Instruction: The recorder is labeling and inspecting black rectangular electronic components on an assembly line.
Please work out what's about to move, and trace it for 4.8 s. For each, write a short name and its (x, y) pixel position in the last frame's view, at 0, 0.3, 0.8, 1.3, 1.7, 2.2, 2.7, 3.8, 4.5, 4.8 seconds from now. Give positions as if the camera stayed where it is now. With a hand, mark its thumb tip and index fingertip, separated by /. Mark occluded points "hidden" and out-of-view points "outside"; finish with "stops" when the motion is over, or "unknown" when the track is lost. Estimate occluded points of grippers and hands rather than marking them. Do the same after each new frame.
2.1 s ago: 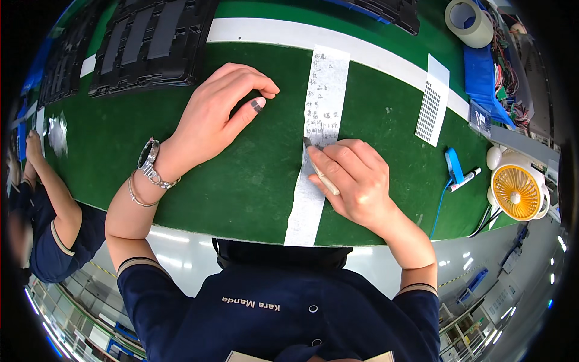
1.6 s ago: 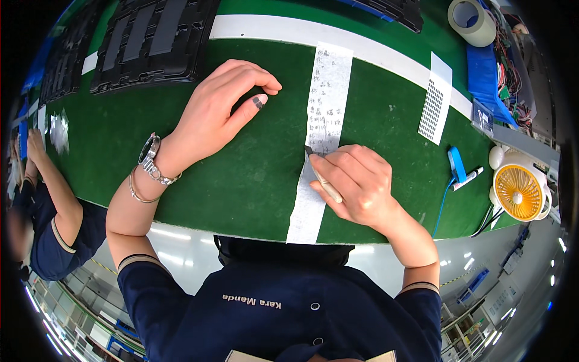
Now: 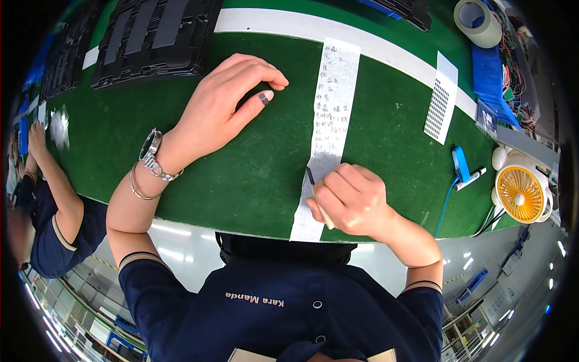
small knife with cream handle: (318, 199) (314, 219) (351, 167) (356, 141) (349, 138) (349, 138) (347, 140) (401, 113) (393, 121) (395, 124)
right hand: (314, 195)/(328, 196) (310, 207)/(322, 206) (341, 160)/(350, 161) (345, 135)/(347, 147) (339, 133)/(338, 143) (338, 134)/(338, 141) (337, 136)/(339, 144) (408, 104)/(385, 120) (398, 112)/(375, 112) (391, 114)/(385, 115)

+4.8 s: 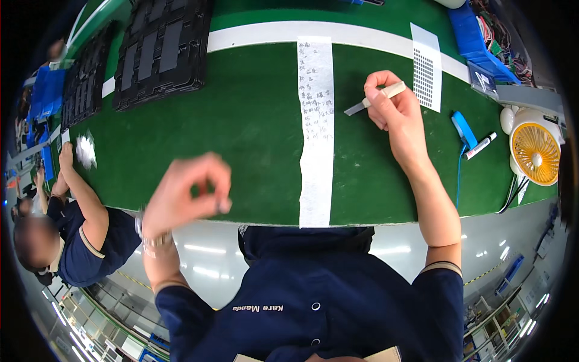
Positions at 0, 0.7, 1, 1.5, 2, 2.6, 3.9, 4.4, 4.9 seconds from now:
small knife with cream handle: (375, 99) (395, 112) (383, 103) (369, 105) (378, 107) (378, 123) (382, 123) (374, 135) (377, 134)
left hand: (230, 201)/(221, 191) (276, 38)/(261, 79) (267, 29)/(257, 75) (272, 29)/(259, 73) (279, 33)/(264, 75) (285, 38)/(270, 78) (290, 43)/(276, 79) stops
right hand: (368, 89)/(365, 92) (396, 102)/(385, 107) (378, 99)/(373, 89) (360, 110)/(363, 88) (368, 105)/(372, 101) (360, 112)/(377, 124) (366, 114)/(381, 127) (356, 126)/(373, 137) (359, 125)/(374, 135)

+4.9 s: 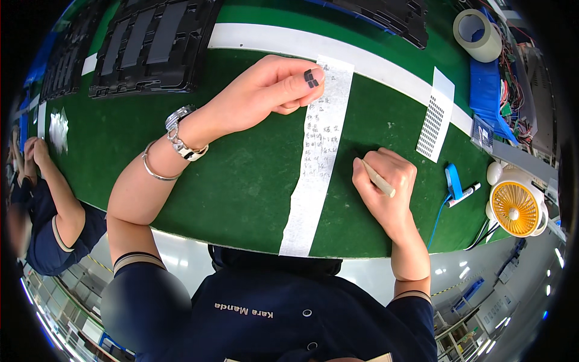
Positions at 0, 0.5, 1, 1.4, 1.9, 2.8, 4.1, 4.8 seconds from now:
small knife with cream handle: (375, 176) (378, 175) (379, 175) (381, 176) (384, 172) (385, 173) (367, 178) (350, 175)
left hand: (323, 68)/(291, 104) (323, 71)/(292, 104) (323, 71)/(295, 105) (324, 72)/(295, 105) (325, 71)/(298, 107) (326, 75)/(300, 107) (325, 82)/(297, 108) (329, 155)/(333, 136)
right hand: (358, 162)/(372, 176) (361, 162)/(375, 178) (362, 161)/(376, 177) (362, 162)/(377, 177) (364, 160)/(377, 174) (365, 162)/(378, 176) (346, 163)/(367, 180) (338, 174)/(342, 176)

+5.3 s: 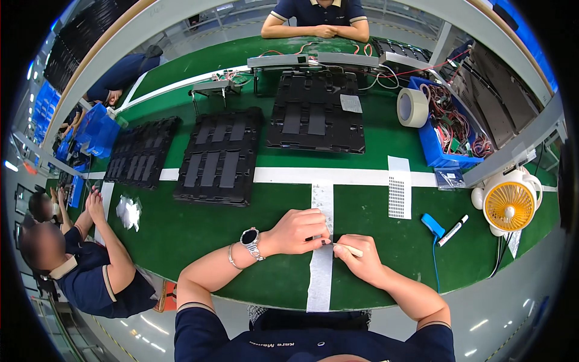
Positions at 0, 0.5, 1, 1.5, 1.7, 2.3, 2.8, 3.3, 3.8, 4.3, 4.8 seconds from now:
small knife with cream handle: (344, 248) (341, 248) (345, 243) (339, 239) (339, 239) (337, 238) (341, 237) (341, 234) (339, 240) (337, 244) (335, 244)
left hand: (325, 242)/(321, 238) (325, 239)/(319, 234) (328, 237)/(319, 232) (328, 228)/(320, 222) (329, 228)/(320, 221) (331, 239)/(327, 229) (331, 235)/(328, 228) (332, 241)/(332, 230) (332, 248)/(331, 233) (331, 251)/(329, 238) (330, 249)/(329, 238)
right hand: (332, 248)/(338, 251) (335, 255)/(339, 254) (345, 246)/(349, 254) (338, 248)/(349, 254) (337, 246)/(339, 244) (343, 242)/(339, 235) (343, 239)/(341, 241) (347, 238)/(352, 251) (343, 241)/(348, 254) (340, 243)/(345, 255) (338, 243)/(343, 256)

